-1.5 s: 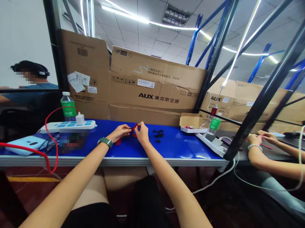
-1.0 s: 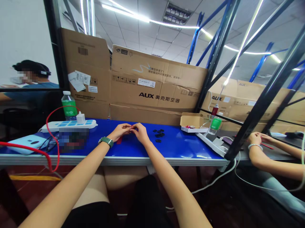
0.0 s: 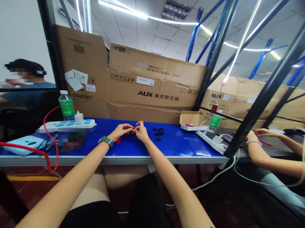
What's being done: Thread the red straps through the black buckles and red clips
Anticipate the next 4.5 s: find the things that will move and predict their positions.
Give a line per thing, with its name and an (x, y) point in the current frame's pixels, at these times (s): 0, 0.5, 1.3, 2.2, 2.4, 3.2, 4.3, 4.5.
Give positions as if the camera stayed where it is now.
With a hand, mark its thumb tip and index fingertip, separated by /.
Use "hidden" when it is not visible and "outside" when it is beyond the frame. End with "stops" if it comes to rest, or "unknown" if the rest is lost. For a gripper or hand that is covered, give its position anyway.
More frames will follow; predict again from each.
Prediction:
red strap: (133, 131) (132, 127) (129, 127) (136, 135) (120, 128) (122, 128) (119, 130) (119, 129)
black buckle: (133, 129) (133, 127) (133, 127) (132, 132) (131, 134) (132, 136) hidden hidden
black buckle: (155, 129) (155, 129) (155, 129) hidden hidden (145, 132) (139, 128) (138, 128)
left hand: (133, 129)/(133, 128) (131, 127)/(129, 124) (128, 126)/(127, 124) (135, 136)/(136, 137) (136, 136)/(134, 136) (137, 139)/(138, 138) (138, 130)/(137, 131) (137, 130)/(136, 130)
right hand: (134, 130)/(137, 125) (129, 130)/(131, 126) (137, 128)/(135, 125) (148, 132)/(147, 130) (146, 132)/(143, 128) (145, 132)/(144, 129) (140, 129)/(142, 127) (138, 130)/(140, 129)

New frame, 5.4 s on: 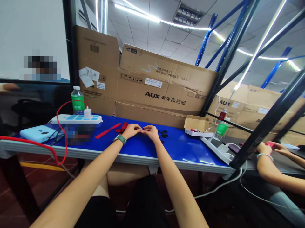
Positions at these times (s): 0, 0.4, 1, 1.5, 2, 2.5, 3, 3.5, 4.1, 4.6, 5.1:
red strap: (124, 127) (140, 131) (144, 132) (146, 128) (142, 128) (142, 130) (141, 132) (140, 134) (141, 132) stops
black buckle: hidden hidden (136, 131) (139, 126) (141, 124) hidden hidden hidden hidden hidden hidden
left hand: (142, 130)/(142, 131) (144, 135)/(145, 131) (139, 134)/(139, 132) (143, 128)/(142, 125) (141, 124)/(141, 125) (141, 126)/(141, 126) (141, 129)/(144, 127) (140, 131)/(144, 130) (141, 127)/(142, 126) stops
right hand: (141, 131)/(143, 129) (142, 130)/(145, 131) (155, 129)/(157, 126) (149, 125)/(148, 121) (144, 126)/(142, 125) (143, 127)/(142, 127) (144, 129)/(142, 130) (144, 131)/(142, 132) (143, 128)/(145, 129) (144, 127)/(143, 129) (144, 125)/(145, 127)

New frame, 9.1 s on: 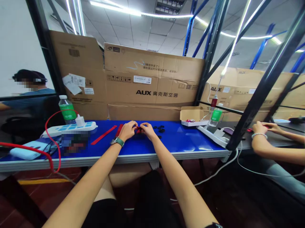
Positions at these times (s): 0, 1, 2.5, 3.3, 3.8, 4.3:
red strap: (138, 129) (137, 127) (138, 128) (142, 124) stops
red strap: (120, 129) hidden (127, 127) (129, 139) (143, 136) (143, 138)
left hand: (135, 128)/(138, 128) (134, 125)/(133, 127) (126, 132)/(128, 129) (136, 134)/(139, 133) unknown
right hand: (138, 125)/(140, 125) (137, 125)/(138, 126) (141, 130)/(142, 126) (142, 132)/(139, 130) (155, 129)/(155, 128) (158, 129)/(155, 128)

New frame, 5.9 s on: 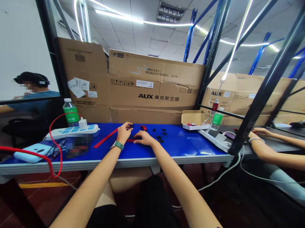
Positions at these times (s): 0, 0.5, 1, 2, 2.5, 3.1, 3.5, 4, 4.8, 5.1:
red strap: (138, 141) (149, 138) (149, 135) (156, 138) (151, 137) (144, 135) (143, 133) (144, 134) (137, 130) (137, 129)
black buckle: (131, 126) (129, 125) (132, 128) (138, 130) (139, 129) (139, 132) (137, 131) (137, 132) (137, 129) (137, 129)
left hand: (133, 128)/(133, 125) (131, 127)/(131, 125) (134, 127)/(134, 126) (139, 131)/(138, 130) (140, 132)/(138, 130) (140, 133)/(138, 130) (138, 133)/(137, 131) (138, 132)/(136, 130) (138, 131)/(136, 128) (136, 129)/(135, 126)
right hand: (134, 140)/(135, 137) (139, 135)/(136, 134) (140, 129)/(139, 131) (140, 132)/(139, 129) (140, 129)/(142, 130) (139, 130)/(140, 130) (138, 134)/(138, 131) (138, 134)/(136, 133) (138, 134)/(136, 128) (136, 132)/(137, 127)

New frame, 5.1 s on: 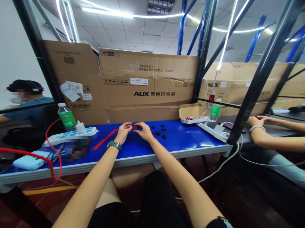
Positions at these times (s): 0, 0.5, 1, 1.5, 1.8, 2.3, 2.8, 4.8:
red strap: (135, 128) (134, 129) (140, 136) (143, 136) (141, 137) (138, 136) (136, 133) (143, 135)
black buckle: (135, 127) (136, 129) (135, 132) (137, 134) hidden hidden hidden (136, 133)
black buckle: (153, 127) (153, 127) (152, 127) (151, 126) (151, 126) (145, 125) (141, 126) (146, 133)
left hand: (134, 127)/(133, 125) (130, 128)/(131, 125) (135, 133)/(139, 131) (138, 136)/(140, 135) (137, 135)/(140, 137) (143, 138)/(144, 137) (137, 131)/(137, 128) (139, 135)/(139, 133)
right hand: (134, 131)/(134, 126) (134, 133)/(135, 128) (145, 129)/(145, 127) (156, 129)/(156, 129) (151, 131)/(150, 126) (148, 128)/(145, 125) (144, 128)/(142, 125) (150, 127)/(150, 124)

